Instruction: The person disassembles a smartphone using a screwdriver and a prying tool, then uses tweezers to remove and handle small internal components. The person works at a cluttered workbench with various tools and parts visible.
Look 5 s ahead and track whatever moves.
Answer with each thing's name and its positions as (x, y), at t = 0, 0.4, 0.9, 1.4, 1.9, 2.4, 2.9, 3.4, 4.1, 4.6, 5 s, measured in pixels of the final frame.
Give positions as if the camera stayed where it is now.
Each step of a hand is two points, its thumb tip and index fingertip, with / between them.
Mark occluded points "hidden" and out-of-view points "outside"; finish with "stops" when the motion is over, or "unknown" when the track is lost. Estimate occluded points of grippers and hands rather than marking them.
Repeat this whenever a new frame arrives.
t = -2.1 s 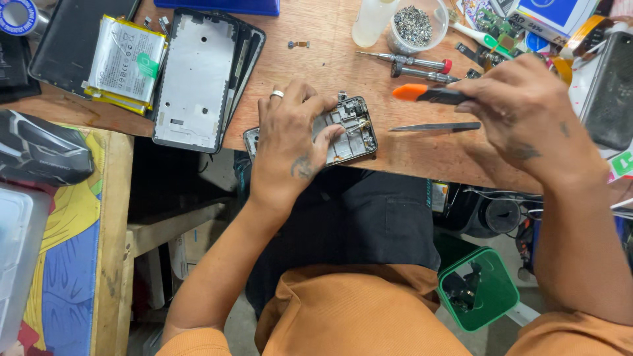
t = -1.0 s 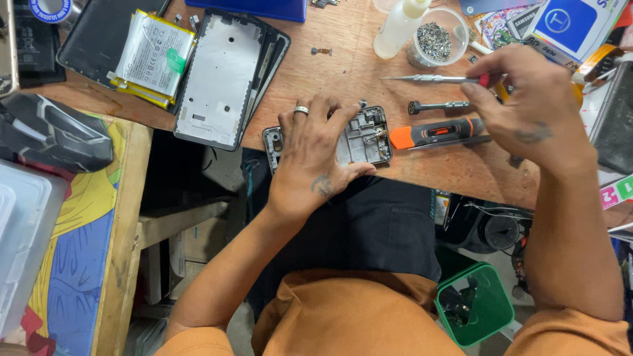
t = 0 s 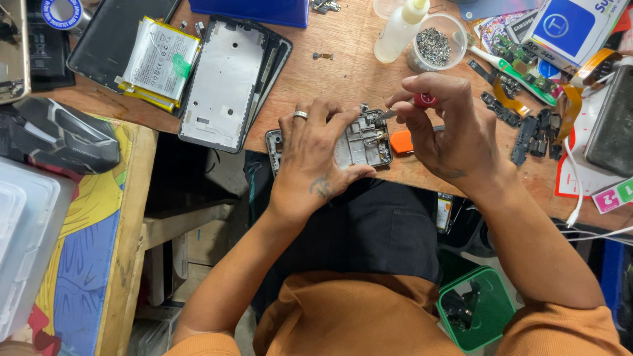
red-capped precision screwdriver: (408, 107) (393, 100) (395, 106) (392, 101) (397, 103) (407, 98) (404, 95) (425, 88) (387, 109) (453, 54) (414, 120)
left hand: (372, 180)/(356, 111) (371, 179)/(356, 110) (374, 178)/(357, 107) (376, 179)/(356, 108) (377, 178)/(357, 108) (377, 180)/(357, 107) (374, 177)/(359, 108) (376, 180)/(356, 110) (371, 180)/(359, 111) (373, 182)/(358, 123) (372, 177)/(358, 125)
right hand: (400, 102)/(419, 84) (372, 110)/(393, 67) (391, 103)/(393, 79) (397, 112)/(399, 70) (385, 100)/(396, 63) (401, 101)/(424, 57) (401, 100)/(421, 61) (421, 87)/(456, 45) (395, 109)/(392, 102) (461, 45)/(460, 47) (400, 114)/(407, 107)

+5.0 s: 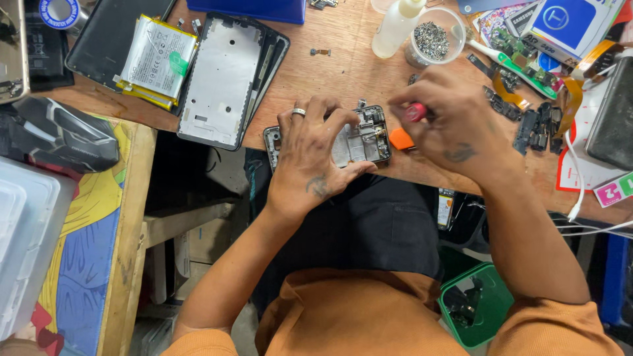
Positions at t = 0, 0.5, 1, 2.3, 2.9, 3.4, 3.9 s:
red-capped precision screwdriver: (410, 114) (381, 110) (386, 101) (413, 117) (431, 98) (427, 92) (461, 81)
right hand: (397, 108)/(403, 101) (377, 117)/(387, 110) (381, 112)/(396, 108) (412, 113)/(416, 108) (414, 95)/(424, 90) (415, 91)/(422, 87) (441, 81)/(441, 83)

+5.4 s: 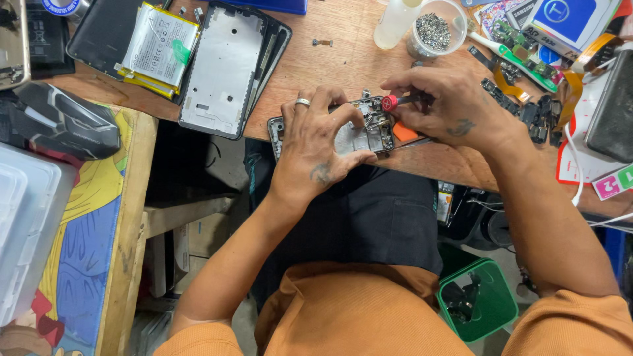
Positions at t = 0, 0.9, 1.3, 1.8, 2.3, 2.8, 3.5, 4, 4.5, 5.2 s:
red-capped precision screwdriver: (398, 101) (396, 106) (404, 100) (409, 101) (404, 111) (401, 119) (407, 114) (402, 107) (401, 108) (408, 99)
left hand: (376, 164)/(358, 128) (378, 165)/(359, 127) (379, 167)/(358, 130) (379, 167)/(359, 128) (375, 166)/(356, 130) (379, 166)/(354, 127) (373, 168)/(352, 126) (373, 170)/(351, 127) (372, 170)/(350, 124) (375, 173)/(351, 117)
right hand: (395, 112)/(387, 85) (403, 113)/(386, 99) (401, 109)/(388, 98) (409, 112)/(400, 93) (411, 112)/(397, 99) (407, 126)/(398, 101) (409, 119)/(396, 102) (408, 114)/(399, 101) (407, 118)/(397, 103) (407, 115)/(406, 100)

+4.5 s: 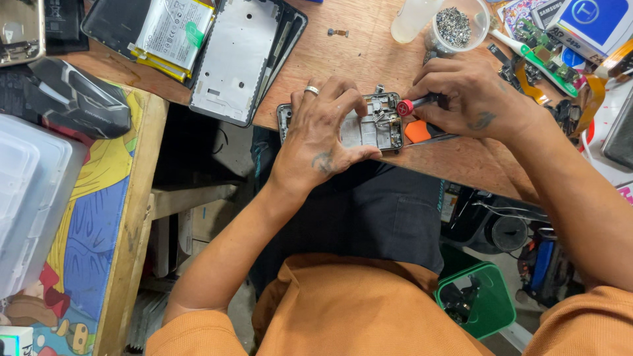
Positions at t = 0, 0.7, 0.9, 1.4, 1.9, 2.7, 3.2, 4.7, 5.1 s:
red-capped precision screwdriver: (414, 104) (422, 94) (419, 94) (423, 71) (413, 68) (434, 82) (434, 102) (471, 93) (481, 86)
opened smartphone frame: (340, 125) (337, 129) (336, 129) (339, 128) (338, 128) (339, 129) (348, 127) (369, 120) (392, 112)
left hand: (382, 164)/(363, 117) (385, 168)/(364, 110) (375, 164)/(383, 97) (378, 162)/(391, 105) (377, 161)/(385, 111) (381, 164)/(370, 94) (390, 132)/(383, 110) (352, 95)/(355, 88) (354, 114)/(361, 81)
right hand: (420, 114)/(410, 99) (420, 111)/(420, 96) (419, 107)/(416, 91) (416, 87)/(417, 80) (406, 81)/(403, 71) (431, 86)/(434, 81) (436, 108)/(438, 94) (481, 100)/(484, 86) (419, 153)/(447, 112)

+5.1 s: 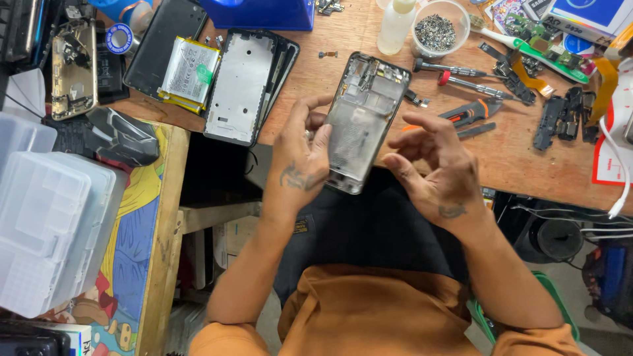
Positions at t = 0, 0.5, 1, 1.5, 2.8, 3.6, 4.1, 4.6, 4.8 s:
opened smartphone frame: (360, 122) (359, 126) (351, 136) (347, 142) (342, 139) (336, 141) (333, 140) (325, 133) (323, 128)
small black module with flex connector: (414, 98) (414, 98) (414, 98) (414, 98) (414, 98) (414, 98) (390, 102) (399, 105) (400, 107)
small silver metal part: hidden hidden hidden (341, 99) (393, 137) stops
left hand: (326, 127)/(328, 98) (336, 136)/(334, 115) (334, 142)/(331, 129) (333, 148)/(326, 133) (327, 141)/(320, 124) (318, 144)/(312, 128) (314, 141)/(308, 124) (313, 138)/(291, 104) (317, 136)/(295, 105)
right hand: (391, 156)/(410, 116) (376, 150)/(386, 113) (378, 128)/(390, 110) (339, 106)/(348, 85) (439, 96)/(439, 92) (395, 124)/(403, 108) (386, 92)/(385, 82) (403, 92)/(400, 82) (409, 95)/(403, 85)

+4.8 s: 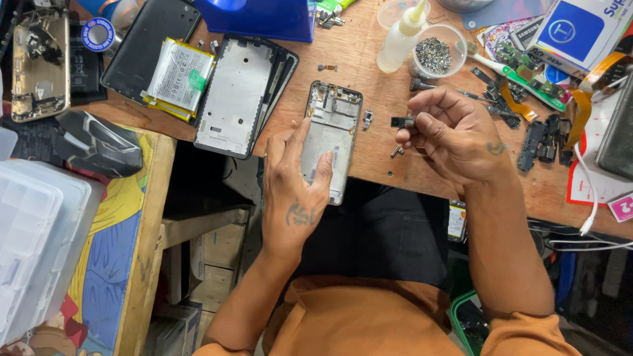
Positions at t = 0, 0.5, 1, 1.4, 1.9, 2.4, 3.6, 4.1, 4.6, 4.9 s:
black tweezers: hidden hidden hidden hidden (479, 152) (479, 156) (476, 154) (484, 138) (475, 137) (472, 141)
small black module with flex connector: (402, 123) (399, 128) (404, 133) (396, 131) (403, 149) (418, 150) (427, 160) (431, 162) (425, 162) (420, 161)
left hand: (329, 154)/(305, 120) (348, 143)/(347, 116) (399, 145)/(401, 118) (392, 137)/(394, 119) (399, 154)/(400, 132) (412, 154)/(413, 137) (414, 159)/(411, 152) (415, 160)/(409, 153) (412, 158)/(408, 153) (409, 155)/(408, 149)
right hand: (422, 116)/(416, 105) (423, 134)/(415, 111) (425, 137)/(416, 119) (416, 138)/(408, 124) (460, 159)/(465, 139) (466, 171)/(471, 160) (432, 172)/(431, 157) (452, 171)/(440, 150) (434, 172)/(434, 158) (432, 173)/(431, 159)

